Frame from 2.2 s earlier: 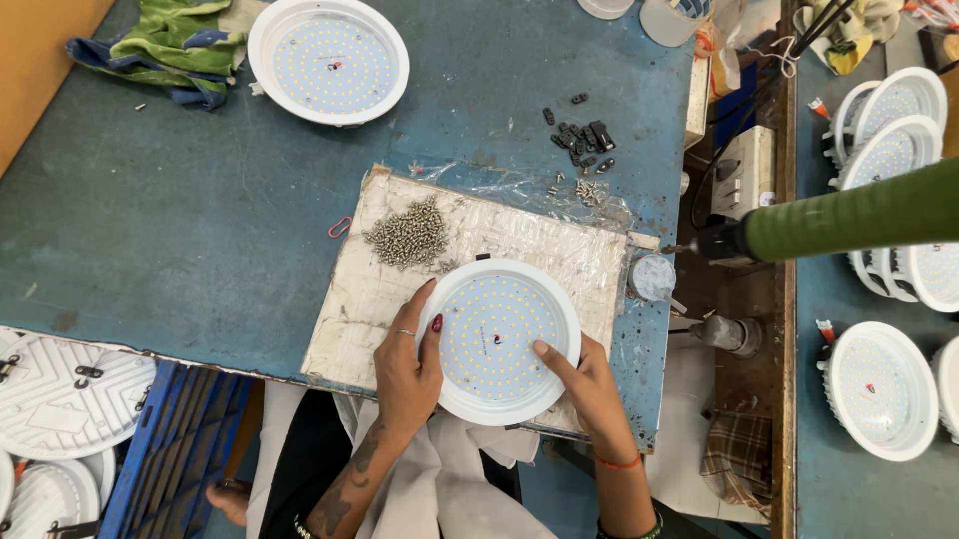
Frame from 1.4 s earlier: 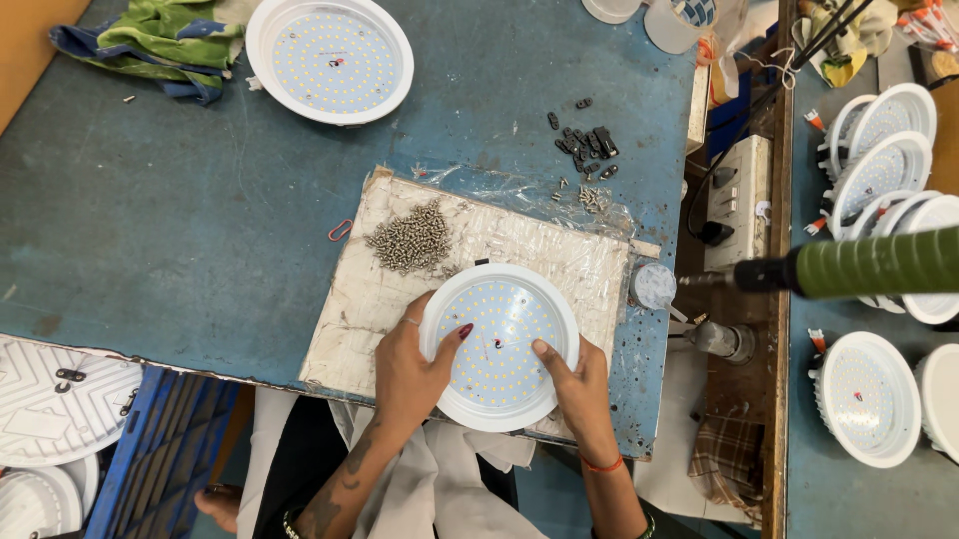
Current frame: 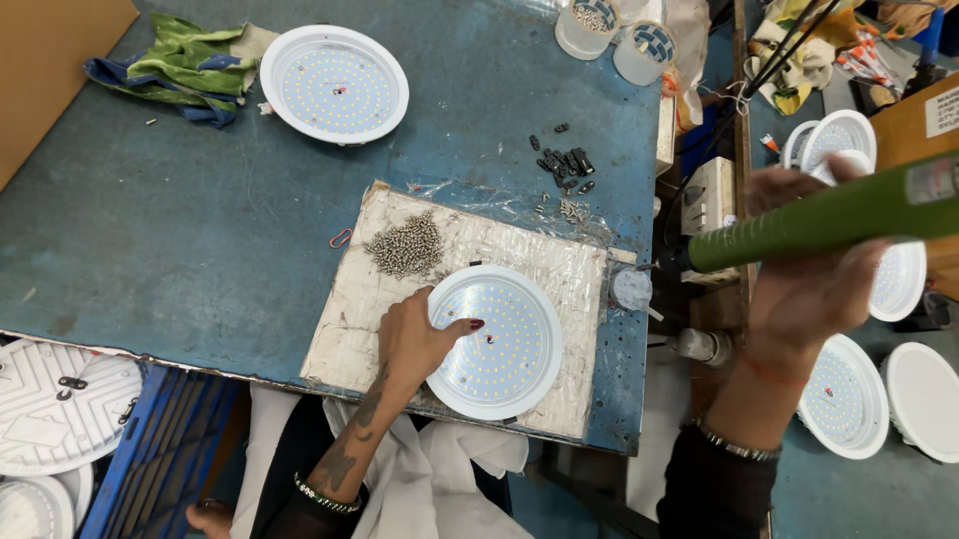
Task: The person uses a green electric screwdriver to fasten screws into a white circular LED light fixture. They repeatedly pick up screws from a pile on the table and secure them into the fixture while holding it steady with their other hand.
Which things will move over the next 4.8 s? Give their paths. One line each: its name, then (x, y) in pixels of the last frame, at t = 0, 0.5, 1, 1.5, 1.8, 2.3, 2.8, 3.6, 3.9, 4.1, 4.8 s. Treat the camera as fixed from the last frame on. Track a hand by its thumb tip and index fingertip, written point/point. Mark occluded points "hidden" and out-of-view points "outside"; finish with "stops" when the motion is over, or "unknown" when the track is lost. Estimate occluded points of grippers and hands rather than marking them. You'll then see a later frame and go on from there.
green electric screwdriver: (832, 220) (804, 344) (722, 394) (711, 387) (751, 384) (771, 327) (779, 323) (822, 341) (805, 360) (801, 369) (832, 384)
left hand: (480, 324)/(450, 306) (480, 322)/(447, 306) (479, 323)/(444, 307) (476, 322)/(445, 305) (479, 324)/(442, 310) (482, 322)/(446, 307) (480, 322)/(445, 307) (481, 319)/(445, 293) (418, 253)/(419, 244) (437, 233)/(435, 222) (458, 242)/(468, 237)
right hand: (878, 256)/(837, 193) (909, 409)/(738, 348) (749, 457)/(655, 368) (746, 452)/(644, 367) (778, 454)/(678, 361) (787, 367)/(735, 306) (779, 350)/(751, 309) (853, 398)/(758, 327) (843, 414)/(733, 343) (839, 420)/(717, 344) (875, 444)/(727, 357)

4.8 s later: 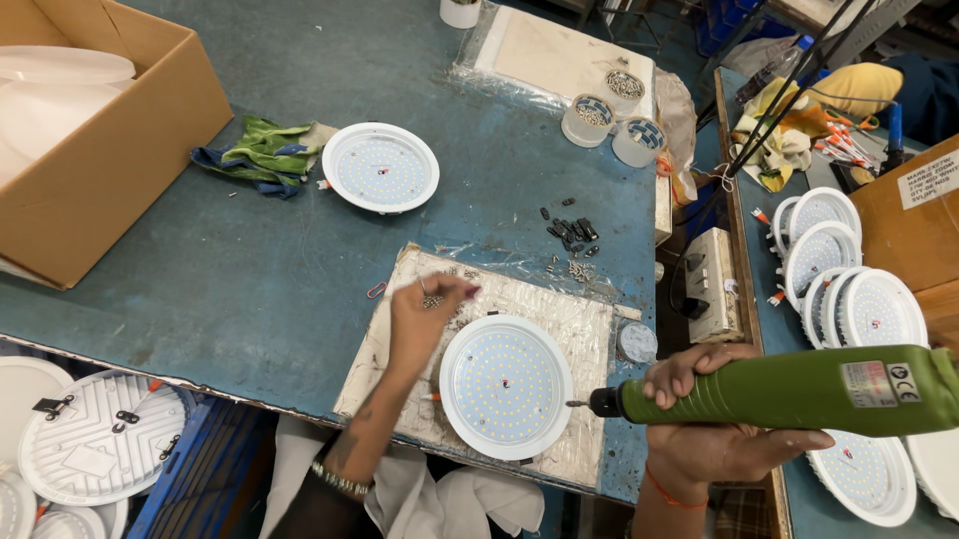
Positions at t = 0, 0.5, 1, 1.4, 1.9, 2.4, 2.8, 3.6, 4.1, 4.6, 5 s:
green electric screwdriver: (779, 392) (783, 402) (763, 399) (770, 404) (771, 404) (703, 342) (665, 314) (657, 296) (735, 338) (619, 325) (585, 317)
small silver screw: (469, 287) (525, 389) (521, 386) (530, 391) (535, 392) (539, 351) (527, 333) (509, 321) (547, 350) (468, 368) (448, 361)
left hand: (464, 290)/(472, 285) (507, 380)/(500, 371) (506, 380)/(496, 380) (515, 384)/(507, 386) (509, 381)/(514, 376) (511, 353)/(481, 327) (510, 347)/(483, 322) (505, 348)/(484, 313) (445, 351)/(445, 338) (472, 382)/(457, 359) (470, 384)/(456, 362)
right hand: (836, 455)/(703, 383) (858, 489)/(707, 392) (821, 479)/(679, 387) (831, 488)/(684, 393) (837, 492)/(697, 392) (733, 391)/(648, 327) (692, 354)/(622, 302) (689, 330)/(602, 293) (794, 393)/(679, 329) (639, 365)/(571, 318) (612, 358)/(546, 309)

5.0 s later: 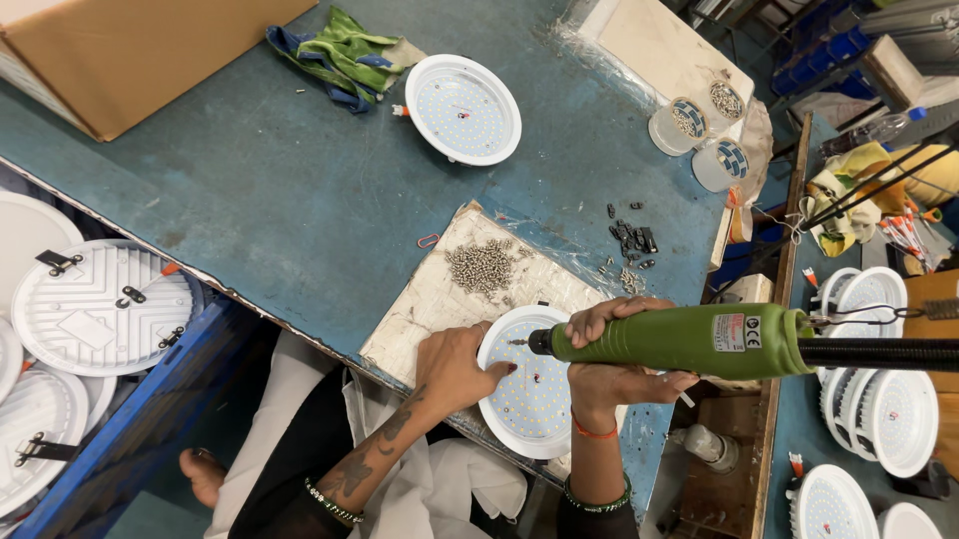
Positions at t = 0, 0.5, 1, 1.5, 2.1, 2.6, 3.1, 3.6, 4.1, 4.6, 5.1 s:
green electric screwdriver: (674, 340) (674, 340) (662, 342) (670, 335) (699, 344) (707, 345) (736, 348) (752, 352) (746, 351) stops
small silver screw: (511, 343) (508, 341) (506, 341) (507, 342) (515, 339) (519, 342) (542, 343) (557, 344) stops
right hand: (700, 391)/(625, 318) (702, 392)/(625, 320) (685, 399)/(615, 316) (702, 387)/(628, 315) (727, 400)/(640, 320) (740, 400)/(646, 327) (768, 404)/(672, 328) (787, 410)/(688, 334) stops

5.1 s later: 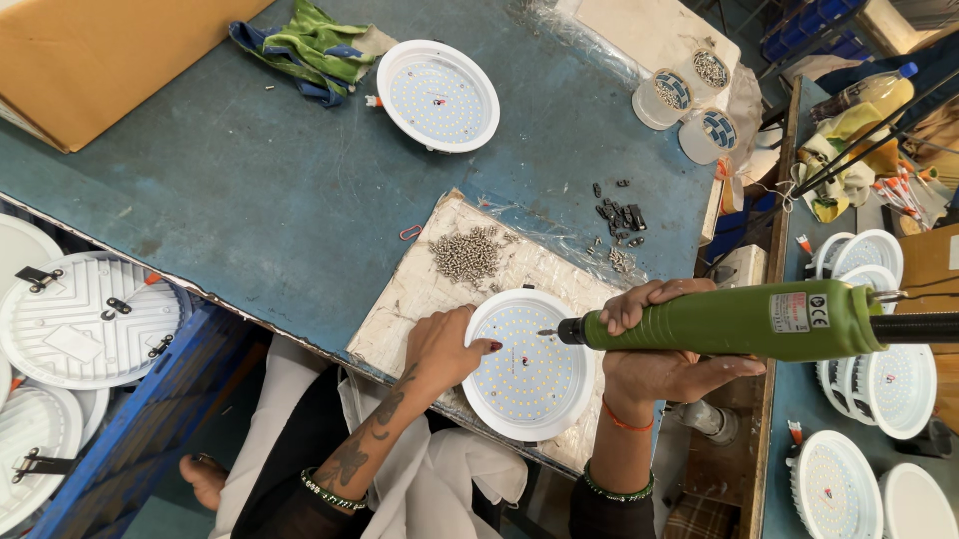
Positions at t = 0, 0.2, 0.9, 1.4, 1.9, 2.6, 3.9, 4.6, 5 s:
white circular LED light fixture: (527, 365) (527, 364) (527, 361) (527, 362) (525, 364) (526, 363) (527, 365) (511, 375) (520, 342)
green electric screwdriver: (722, 322) (727, 323) (741, 335) (705, 337) (643, 294) (631, 288) (604, 272) (838, 402) (833, 391)
small silver screw: (541, 332) (549, 335) (550, 345) (524, 344) (496, 324) (495, 322) hidden hidden hidden
left hand: (497, 344)/(478, 328) (496, 344)/(477, 328) (493, 339)/(477, 321) (492, 340)/(476, 323) (497, 342)/(478, 327) (496, 341)/(477, 326) (496, 343)/(481, 332) (496, 324)/(493, 320) (544, 295)/(537, 258)
right hand: (764, 379)/(664, 307) (771, 376)/(670, 308) (784, 391)/(673, 326) (741, 393)/(638, 323) (683, 343)/(593, 286) (669, 329)/(585, 277) (625, 308)/(555, 270) (875, 465)/(749, 382) (828, 452)/(724, 375)

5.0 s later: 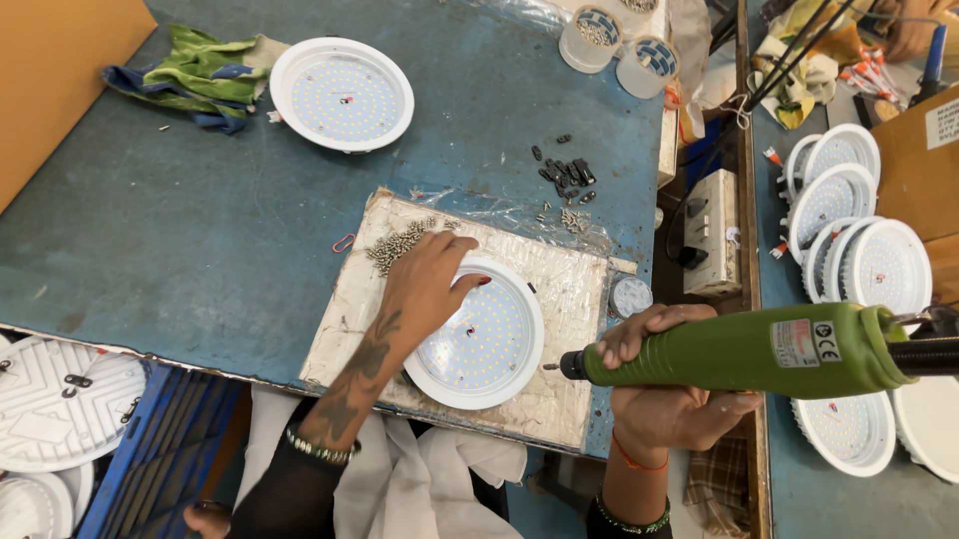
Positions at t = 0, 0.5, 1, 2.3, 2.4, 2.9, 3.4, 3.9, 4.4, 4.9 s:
green electric screwdriver: (734, 352) (793, 229) stops
left hand: (487, 280)/(473, 243) (484, 318)/(444, 261) (472, 306)/(441, 261) (468, 307)/(435, 269) (470, 309)/(437, 260) (441, 323)/(393, 271) (461, 349)/(417, 274) (458, 336)/(416, 272) stops
right hand: (767, 402)/(663, 334) (573, 336)/(587, 305) (507, 321)/(510, 314) (543, 351)/(548, 325) (542, 350)/(544, 330) (494, 340)/(536, 292) (482, 362)/(523, 292) (478, 352)/(530, 286) stops

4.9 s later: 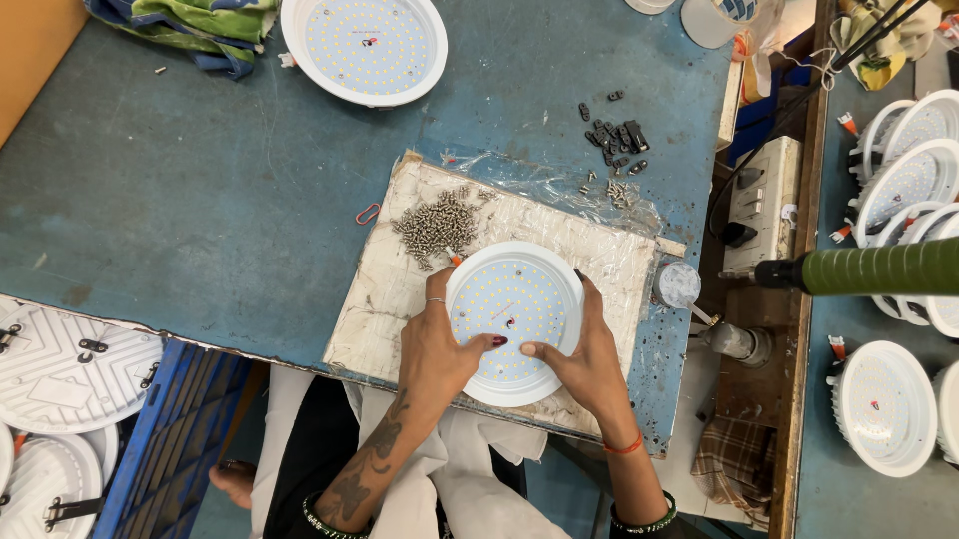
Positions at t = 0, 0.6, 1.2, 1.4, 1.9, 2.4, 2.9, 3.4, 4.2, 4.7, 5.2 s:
green electric screwdriver: (877, 269) (877, 269) (946, 315) (953, 324) (952, 341) (921, 370) (877, 417) (860, 410) (788, 389) (600, 371) (871, 396)
small silver screw: hidden hidden hidden hidden hidden (539, 355) (563, 396) (562, 393) hidden hidden (574, 377)
left hand: (500, 336)/(455, 267) (494, 336)/(463, 263) (544, 378)/(542, 374) (545, 376)/(549, 371) (536, 361)/(541, 350) (529, 362)/(536, 351) (555, 393)/(554, 371) (555, 397)/(559, 372) (558, 400)/(565, 379) (557, 405)/(546, 358) (531, 424)/(527, 365)
right hand: (521, 350)/(577, 275) (663, 360)/(686, 324) outside/(949, 267) (930, 369)/(907, 287) outside/(893, 332) outside/(844, 379) outside/(762, 418) outside/(738, 411) (872, 482)/(701, 400) (731, 390)/(584, 350) (915, 487)/(759, 389)

